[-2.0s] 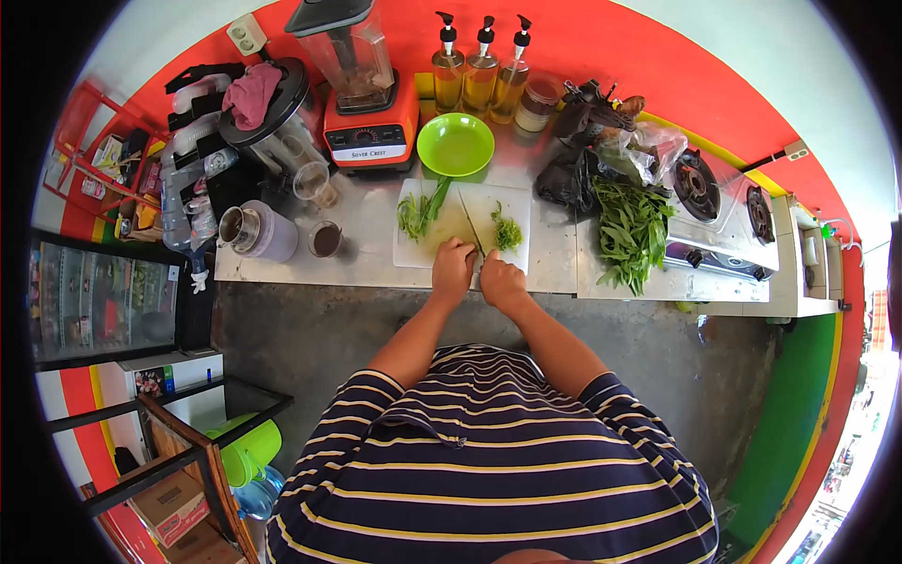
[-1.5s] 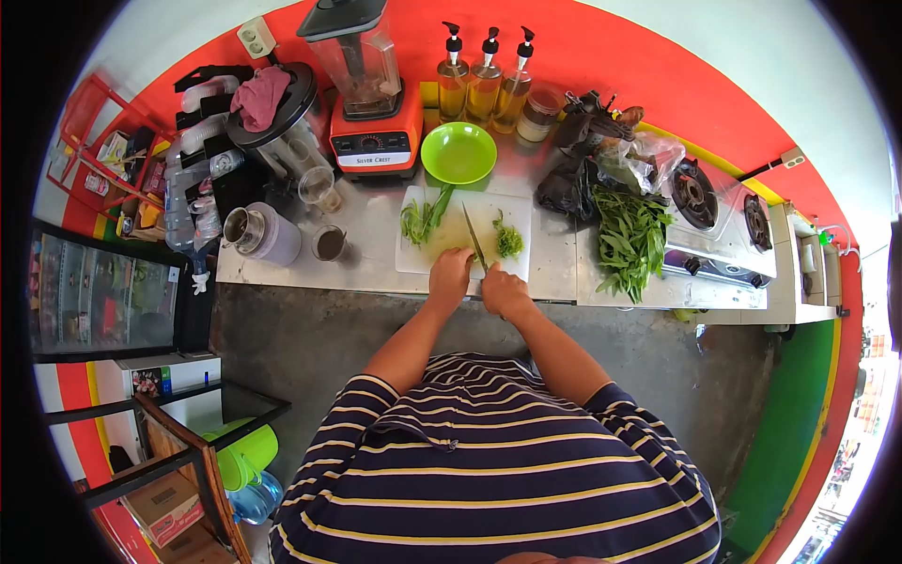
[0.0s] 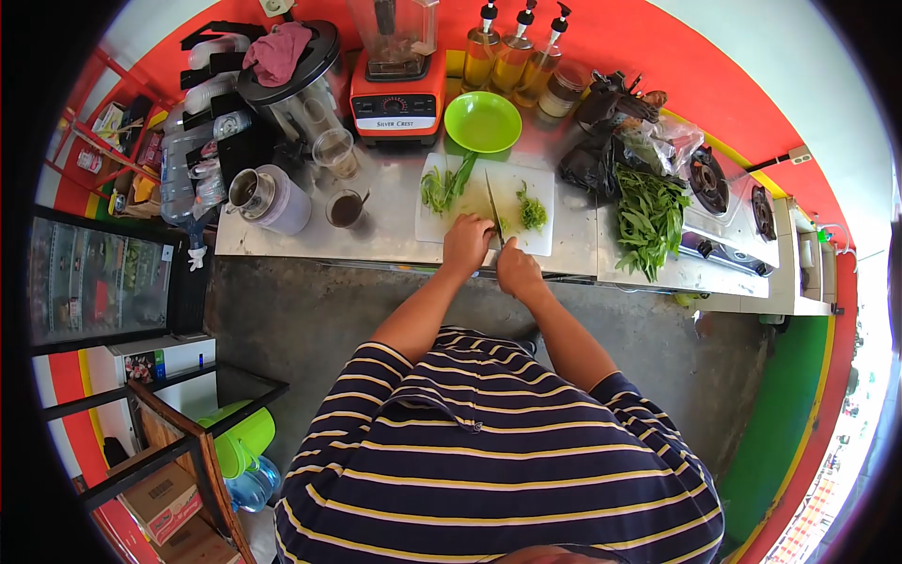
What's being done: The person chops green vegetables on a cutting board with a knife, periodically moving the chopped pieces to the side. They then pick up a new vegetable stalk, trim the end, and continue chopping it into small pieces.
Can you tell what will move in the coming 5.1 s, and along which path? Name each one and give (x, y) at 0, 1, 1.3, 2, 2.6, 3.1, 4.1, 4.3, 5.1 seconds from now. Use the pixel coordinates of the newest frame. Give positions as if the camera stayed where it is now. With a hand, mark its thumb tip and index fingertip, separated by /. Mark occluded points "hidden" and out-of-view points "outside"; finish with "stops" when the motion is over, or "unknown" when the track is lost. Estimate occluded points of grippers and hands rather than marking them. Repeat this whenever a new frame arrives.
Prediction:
kitchen knife: (496, 216) (493, 216) (488, 219) (510, 213) (515, 216) (505, 223) (502, 230) stops
right hand: (505, 261)/(514, 249) (506, 257)/(514, 242) (497, 257)/(506, 245) (507, 248)/(520, 248) (520, 248)/(531, 247) (508, 257)/(517, 255) (508, 269)/(515, 260) (508, 261)/(515, 254) (504, 263)/(511, 256)

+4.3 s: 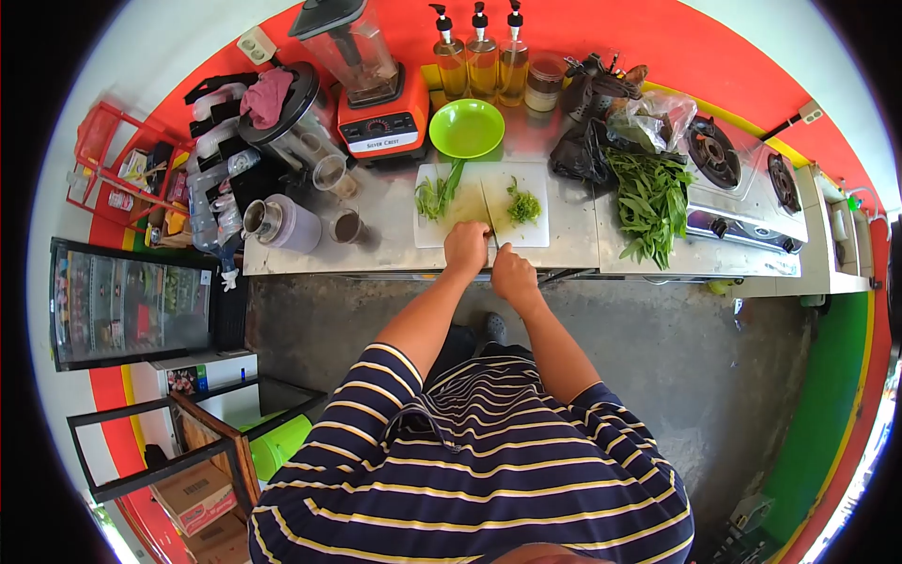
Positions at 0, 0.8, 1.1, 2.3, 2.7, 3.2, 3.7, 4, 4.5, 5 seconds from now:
kitchen knife: (492, 226) (487, 226) (489, 231) (521, 208) (497, 221) (496, 227) (490, 219) stops
right hand: (501, 260)/(509, 253) (496, 262)/(504, 255) (496, 269)/(505, 261) (524, 242)/(535, 246) (501, 249)/(514, 252) (500, 251)/(512, 249) (496, 247)/(511, 245) (494, 250)/(508, 249) (499, 251)/(507, 246) (491, 250)/(506, 248)

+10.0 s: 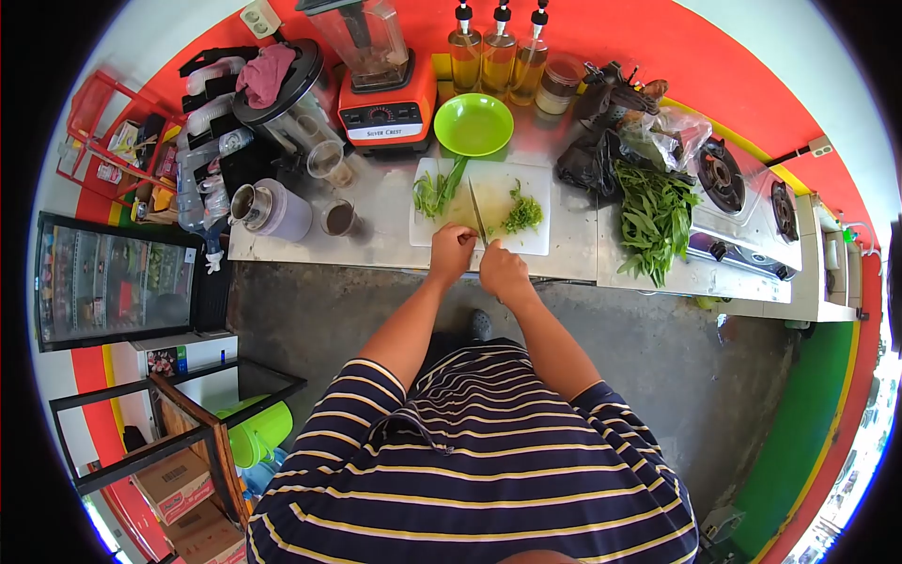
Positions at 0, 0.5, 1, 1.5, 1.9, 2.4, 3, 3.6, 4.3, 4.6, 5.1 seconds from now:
kitchen knife: (479, 223) (491, 218) (541, 195) (542, 208) (479, 247) (492, 240) (508, 241) (514, 236) (512, 252) (519, 245) (496, 233)
long green leafy stalk: (454, 176) (454, 176) (454, 176) (454, 176) (454, 176) (451, 182) (410, 214) (391, 239) (422, 204) (432, 219) (448, 242)
left hand: (474, 235)/(474, 230) (467, 233)/(465, 219) (432, 239)/(405, 208) (430, 243)/(402, 208) (430, 244)/(405, 209) (441, 226)/(437, 212) (417, 210)/(414, 206) (365, 223)/(363, 217) (422, 206)/(422, 191) (462, 211)/(462, 196) (453, 244)/(455, 230)
right hand: (491, 258)/(499, 249) (495, 250)/(502, 244) (536, 231)/(546, 228) (540, 239)/(551, 239) (494, 271)/(507, 272) (506, 268)/(518, 270) (521, 268)/(533, 271) (523, 267)/(533, 268) (530, 278)/(537, 278) (532, 275)/(539, 279) (502, 259)/(514, 261)

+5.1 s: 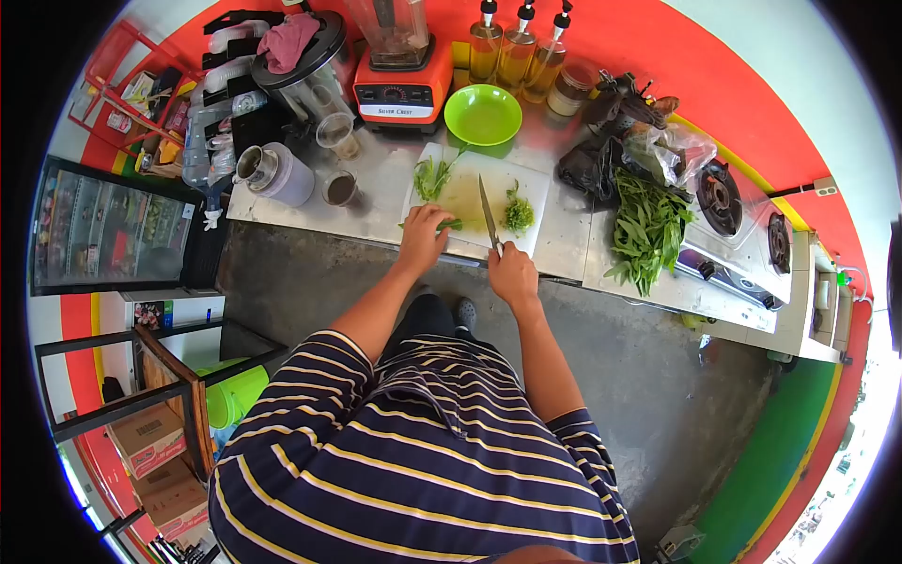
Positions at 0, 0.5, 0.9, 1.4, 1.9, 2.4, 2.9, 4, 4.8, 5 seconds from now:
kitchen knife: (490, 221) (484, 220) (480, 224) (478, 222) (476, 225) (470, 219) (472, 218) (467, 215) stops
right hand: (493, 248)/(504, 251) (482, 251)/(497, 252) (481, 262)/(490, 256) (479, 264)/(491, 256) (477, 266)/(487, 258) (473, 266)/(485, 253) (477, 257)/(486, 247) (470, 257)/(479, 246) (466, 256)/(476, 244) (462, 254)/(471, 245)

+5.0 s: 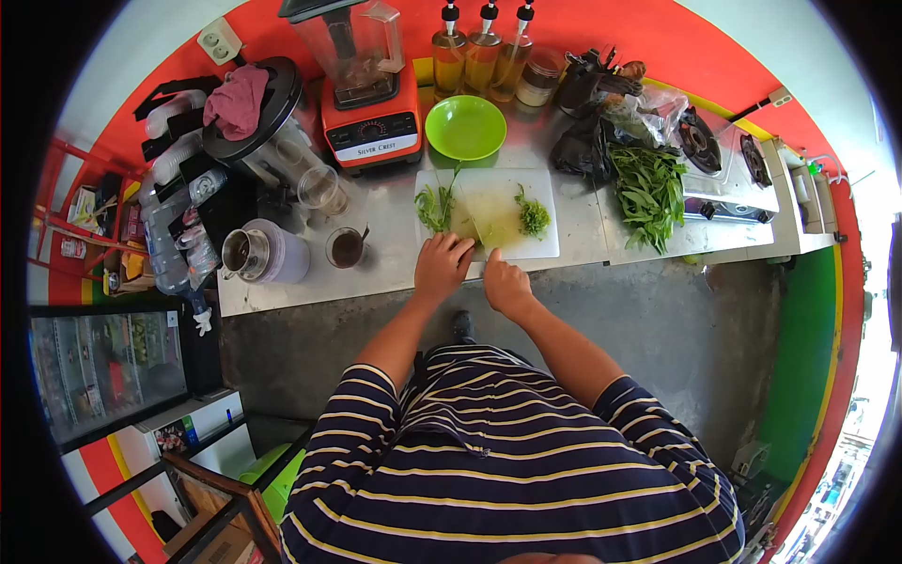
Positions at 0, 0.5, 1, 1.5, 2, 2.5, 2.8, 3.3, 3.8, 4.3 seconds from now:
kitchen knife: (479, 235) (475, 226) (473, 225) (473, 236) (484, 232) (511, 226) (501, 228) (498, 230) (498, 234) (492, 238)
long green leafy stalk: (474, 245) (468, 243) (470, 241) (469, 243) (464, 250) (494, 235) (493, 237) stops
left hand: (470, 249)/(469, 240) (469, 245)/(467, 241) (470, 244)/(471, 238) (469, 245)/(469, 238) (467, 247)/(466, 241) (496, 234)/(496, 229) (499, 236)/(496, 230) (496, 238)/(495, 230) stops
right hand: (494, 274)/(500, 263) (492, 263)/(499, 250) (494, 265)/(498, 252) (490, 274)/(497, 264) (498, 270)/(505, 262) (514, 264)/(526, 257) (509, 264)/(518, 259) (510, 265)/(516, 256) (509, 273)/(515, 263) (504, 276)/(512, 264)

